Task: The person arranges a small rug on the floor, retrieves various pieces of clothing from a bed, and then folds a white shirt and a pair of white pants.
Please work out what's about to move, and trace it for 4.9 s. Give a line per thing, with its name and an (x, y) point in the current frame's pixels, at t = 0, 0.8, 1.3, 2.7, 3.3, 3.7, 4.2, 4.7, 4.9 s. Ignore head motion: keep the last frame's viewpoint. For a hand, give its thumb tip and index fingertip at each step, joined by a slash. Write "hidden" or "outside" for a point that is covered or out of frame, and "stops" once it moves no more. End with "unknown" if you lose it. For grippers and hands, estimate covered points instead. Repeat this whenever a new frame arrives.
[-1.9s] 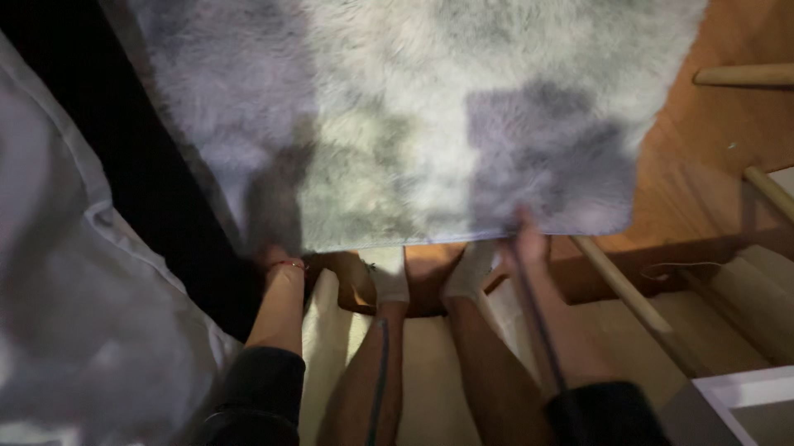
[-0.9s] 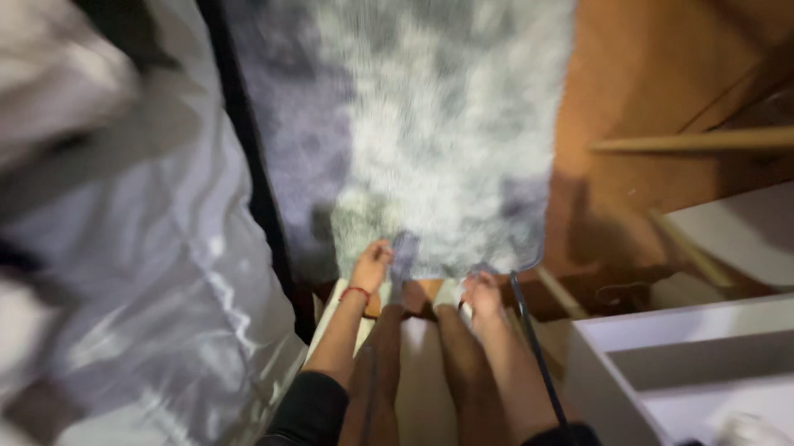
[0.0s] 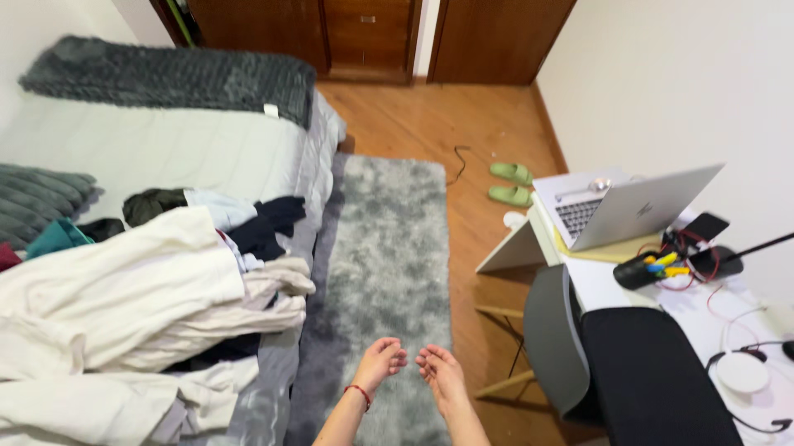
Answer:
black cord: (462, 164) (462, 164) (462, 164) (462, 164) (462, 164) (464, 168) (467, 109) (448, 142) (448, 142)
left hand: (395, 342)/(399, 342) (382, 190)/(386, 194) (433, 124)/(435, 129) (458, 74)/(458, 79) (435, 120)/(434, 124) (428, 142)/(426, 147) (468, 112)/(471, 106) (450, 135)/(446, 140) (428, 146)/(425, 151)
right hand: (431, 355)/(428, 347) (427, 204)/(429, 199) (470, 138)/(471, 134) (491, 97)/(490, 101) (462, 156)/(468, 161) (444, 187)/(454, 189) (473, 128)/(469, 132) (460, 161)/(461, 166) (436, 178)/(439, 182)

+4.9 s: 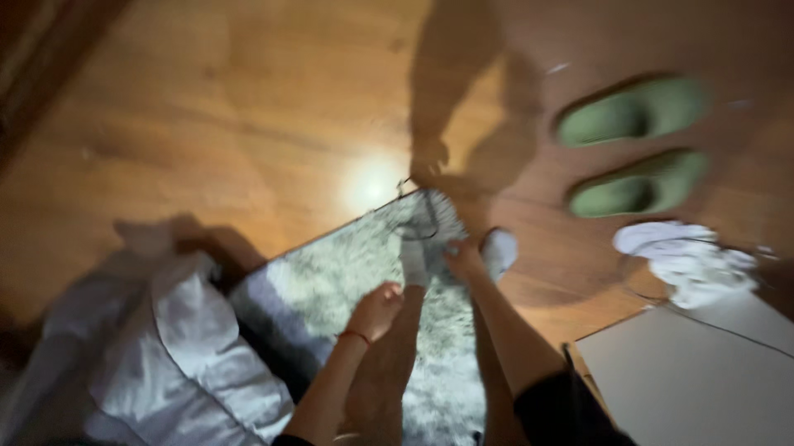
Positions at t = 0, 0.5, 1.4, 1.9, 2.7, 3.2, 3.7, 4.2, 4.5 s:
left hand: (397, 297)/(396, 291) (349, 311)/(348, 301) unknown

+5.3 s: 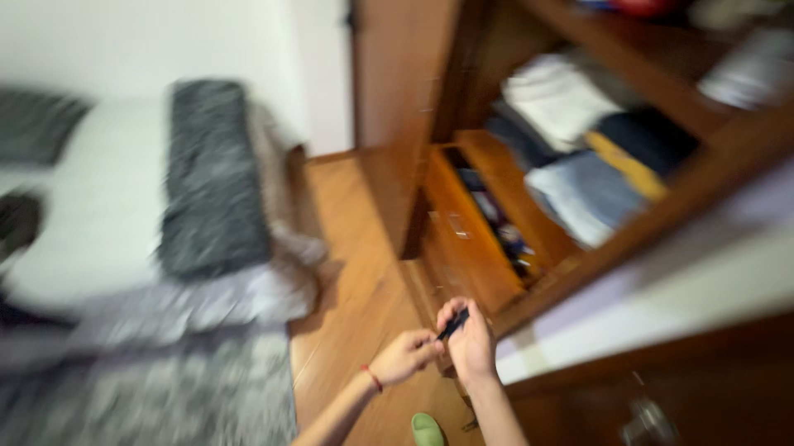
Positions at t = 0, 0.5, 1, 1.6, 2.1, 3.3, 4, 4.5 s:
black cord: (453, 325) (349, 303) (262, 294) (80, 237) (19, 210) outside outside outside
left hand: (439, 344)/(436, 354) (297, 291)/(310, 276) (272, 312)/(292, 321) (162, 272)/(177, 288) (69, 242)/(89, 229) outside outside (23, 162)/(29, 164)
right hand: (474, 302)/(457, 310) (359, 306)/(376, 321) (275, 255)/(262, 274) (150, 233)/(134, 244) (80, 220)/(105, 232) outside outside outside

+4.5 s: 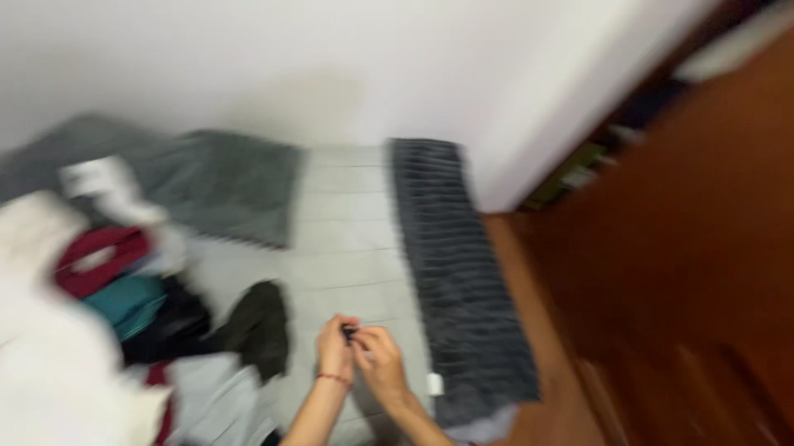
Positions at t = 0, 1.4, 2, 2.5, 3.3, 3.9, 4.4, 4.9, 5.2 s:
black cord: (349, 332) (246, 266) (236, 280) hidden hidden hidden hidden hidden hidden
left hand: (339, 317)/(348, 321) (246, 266)/(255, 269) (402, 316)/(415, 322) outside outside outside outside outside outside
right hand: (355, 346)/(357, 335) (358, 332)/(353, 329) (436, 405)/(432, 397) outside outside outside outside outside outside

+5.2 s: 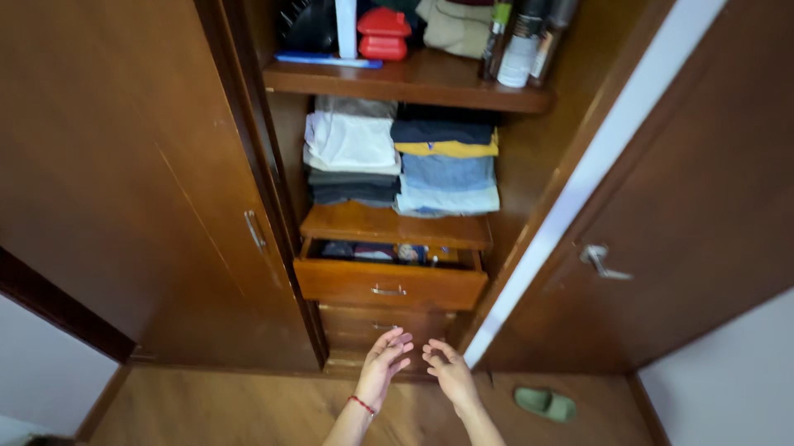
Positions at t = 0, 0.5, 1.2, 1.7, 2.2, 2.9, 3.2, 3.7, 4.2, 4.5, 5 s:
wooden drawer with metal handle: (388, 286) (393, 287) (390, 269) stops
left hand: (396, 348)/(400, 333) (373, 282)/(373, 274) (365, 271)/(366, 266) (365, 281)/(366, 276) (220, 421)/(224, 409) outside outside outside outside unknown
right hand: (432, 356)/(430, 344) (428, 273)/(422, 276) (434, 244)/(433, 252) (409, 254)/(400, 255) (286, 345)/(277, 348) outside outside outside outside unknown

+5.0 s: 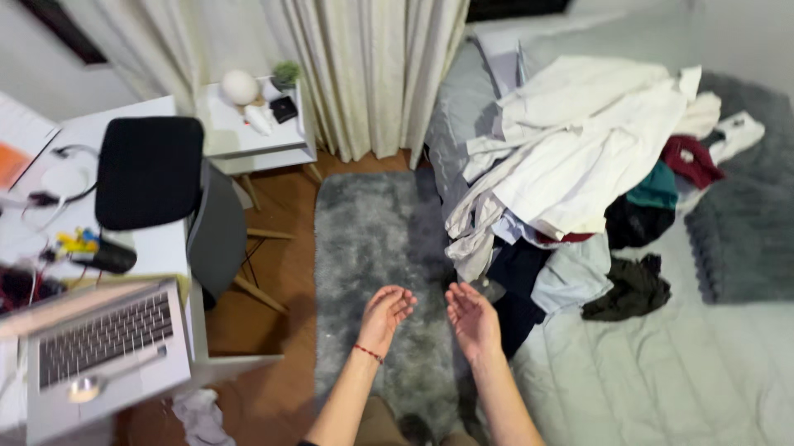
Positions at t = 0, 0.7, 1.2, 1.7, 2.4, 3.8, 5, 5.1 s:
white shirt: (589, 161) (589, 161) (589, 167) (587, 133) (605, 163) (497, 338) outside outside
left hand: (394, 298)/(398, 297) (486, 217)/(494, 215) (538, 172)/(538, 170) (576, 150)/(576, 148) (639, 186)/(625, 199) (491, 368)/(508, 390) outside outside
right hand: (469, 301)/(461, 290) (529, 259)/(527, 254) (571, 217)/(602, 231) (545, 178)/(542, 173) (595, 201)/(609, 190) (510, 371)/(506, 377) outside outside

